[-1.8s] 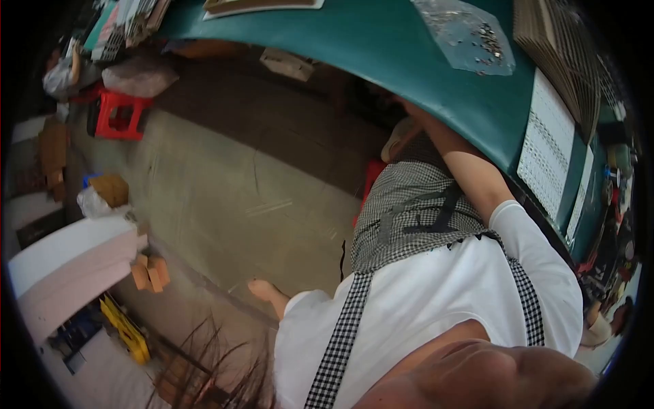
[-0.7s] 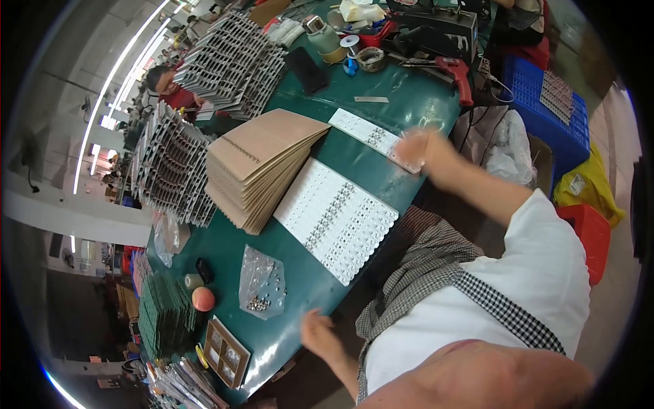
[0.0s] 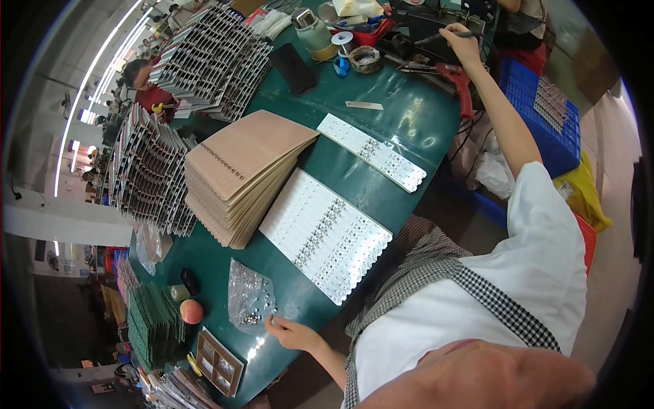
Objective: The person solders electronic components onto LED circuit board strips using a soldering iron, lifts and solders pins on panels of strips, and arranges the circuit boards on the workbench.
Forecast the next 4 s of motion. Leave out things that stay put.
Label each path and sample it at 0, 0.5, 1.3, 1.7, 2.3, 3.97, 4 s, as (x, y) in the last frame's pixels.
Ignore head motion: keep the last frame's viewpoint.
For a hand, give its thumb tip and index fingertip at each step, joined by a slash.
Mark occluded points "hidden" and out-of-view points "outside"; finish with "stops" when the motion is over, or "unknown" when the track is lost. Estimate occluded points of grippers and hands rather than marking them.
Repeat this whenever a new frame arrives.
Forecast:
black soldering iron: (453, 36) (464, 49) (424, 162) (423, 205) (407, 204) stops
left hand: (274, 320)/(274, 317) (285, 293)/(284, 292) (331, 258)/(326, 255) (360, 241)/(359, 240) (364, 237)/(361, 234) stops
right hand: (437, 30)/(442, 32) (456, 45)/(453, 46) (457, 155)/(435, 150) (435, 206)/(428, 197) (415, 203)/(410, 201) (419, 212)/(411, 201) (418, 211)/(411, 201)

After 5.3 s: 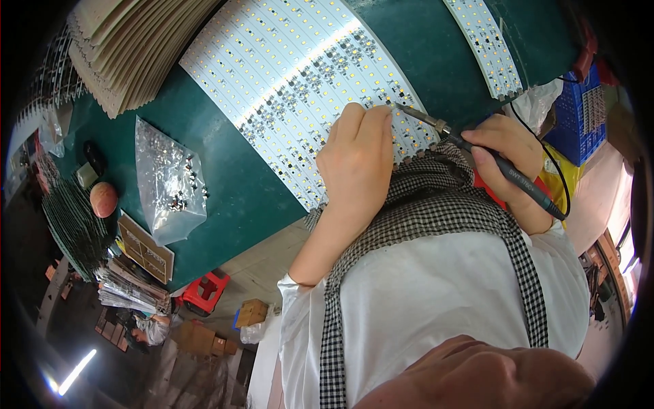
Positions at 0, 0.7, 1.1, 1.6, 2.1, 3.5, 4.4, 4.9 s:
black soldering iron: (480, 152) (490, 144) (484, 147) (476, 157) (466, 160) (446, 165) (457, 166) hidden
left hand: (385, 124)/(383, 120) (383, 125)/(379, 120) (382, 119)/(383, 114) (373, 130)/(371, 125) (374, 127)/(374, 121) (351, 141)/(347, 137) (230, 204)/(229, 202) (223, 191)/(220, 189)
right hand: (474, 149)/(470, 133) (490, 135)/(482, 125) (480, 138)/(474, 126) (475, 146)/(468, 135) (464, 151)/(457, 139) (446, 158)/(437, 148) (456, 159)/(450, 146) unknown

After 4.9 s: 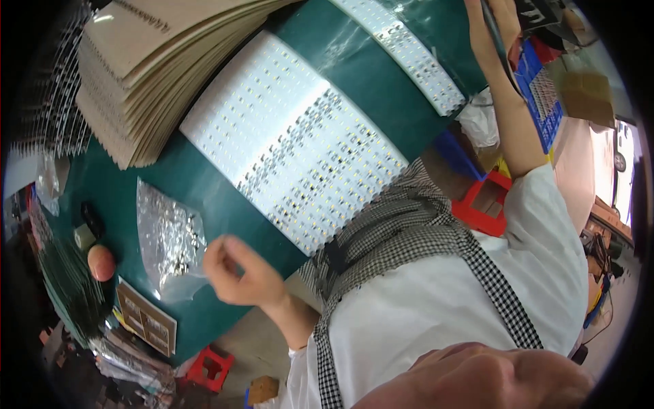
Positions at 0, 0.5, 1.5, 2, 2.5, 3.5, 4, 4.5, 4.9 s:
black soldering iron: (493, 26) (474, 9) (406, 189) (401, 197) (400, 198) (386, 206) (385, 212) (385, 217) (374, 218)
short piece of solder wire: hidden hidden (327, 179) (323, 187) (318, 194) (309, 198) (301, 206) (293, 213) (304, 204)
left hand: (226, 240)/(223, 238) (289, 206)/(286, 203) (325, 195)/(322, 192) (324, 191)/(322, 189) (315, 205)/(311, 202) (305, 210)/(301, 208) (306, 212)/(304, 209) (290, 225)/(286, 224) (301, 216)/(297, 215)
right hand: outside outside (402, 184)/(396, 176) (397, 194)/(390, 187) (397, 194)/(389, 187) (383, 202)/(374, 196) (383, 206)/(375, 202) (386, 210)/(377, 206) (374, 212)/(366, 206)

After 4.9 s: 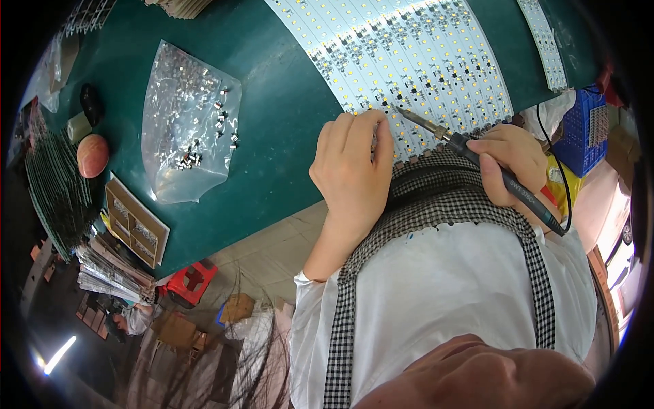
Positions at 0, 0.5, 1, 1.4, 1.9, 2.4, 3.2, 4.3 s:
black soldering iron: (480, 160) (478, 158) (480, 165) (469, 163) (472, 166) (456, 171) (504, 140) (470, 137)
short piece of solder wire: (389, 111) (388, 110) (370, 120) (375, 115) (369, 122) (363, 123) (352, 125) (353, 122)
left hand: (379, 125)/(379, 122) (379, 123)/(378, 119) (366, 131)/(365, 127) (367, 129)/(366, 126) (365, 134)/(361, 129) (355, 133)/(354, 130) (344, 134)/(343, 134) (344, 130)/(344, 125)
right hand: (481, 152)/(477, 142) (478, 150)/(475, 140) (482, 156)/(477, 149) (467, 153)/(462, 146) (470, 157)/(466, 149) (451, 160)/(445, 153) (507, 130)/(500, 117) (463, 130)/(458, 124)

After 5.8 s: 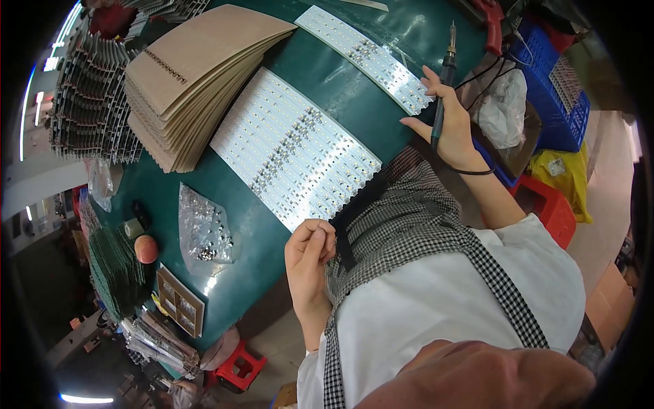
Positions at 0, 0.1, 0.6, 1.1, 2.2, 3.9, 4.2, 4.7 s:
black soldering iron: (446, 84) (445, 83) (434, 97) (441, 123) (466, 129) (465, 130) (462, 131) (459, 132)
narrow LED circuit board strip: (369, 54) (369, 54) (363, 67) (365, 85) stops
left hand: (321, 229)/(328, 231) (320, 227)/(330, 226) (311, 233)/(319, 229) (261, 234)/(261, 229) (389, 128)/(389, 121) (388, 127)/(389, 120) (392, 128)/(392, 120) (383, 135)/(380, 126)
right hand: (407, 119)/(429, 92) (407, 117)/(430, 91) (402, 124)/(420, 101) (409, 150)/(425, 121) (470, 126)/(463, 119) (468, 126)/(462, 120) (465, 127)/(460, 120) (462, 128)/(457, 122)

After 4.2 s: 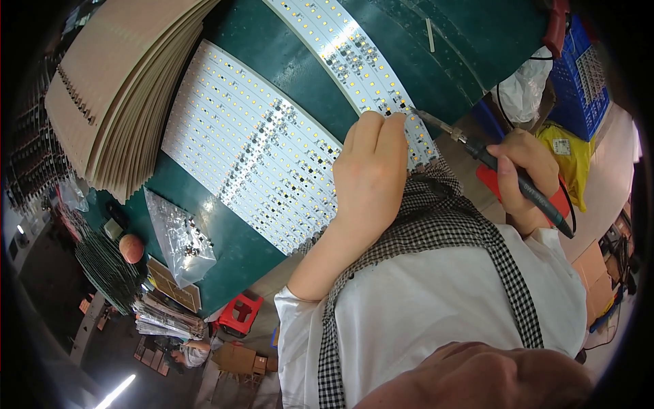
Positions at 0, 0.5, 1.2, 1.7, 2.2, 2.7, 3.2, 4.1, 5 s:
black soldering iron: (495, 163) (490, 165) (487, 177) (474, 174) (473, 174) (481, 167) (479, 159) outside (530, 131)
narrow LED circuit board strip: (356, 57) (356, 57) (356, 57) (356, 57) (356, 57) (356, 57) (356, 57) (356, 57) (416, 30)
left hand: (399, 129)/(400, 120) (384, 138)/(382, 128) (375, 140)/(374, 132) (372, 142)/(372, 135) (379, 138)/(380, 132) (365, 145)/(363, 141) (377, 130)/(375, 127) (334, 178)/(334, 166) (352, 184)/(353, 169)
right hand: (499, 158)/(496, 147) (496, 161)/(491, 151) (490, 172)/(490, 163) (476, 169)/(474, 157) (472, 168)/(470, 157) (480, 158)/(478, 152) (476, 150)/(473, 145) unknown

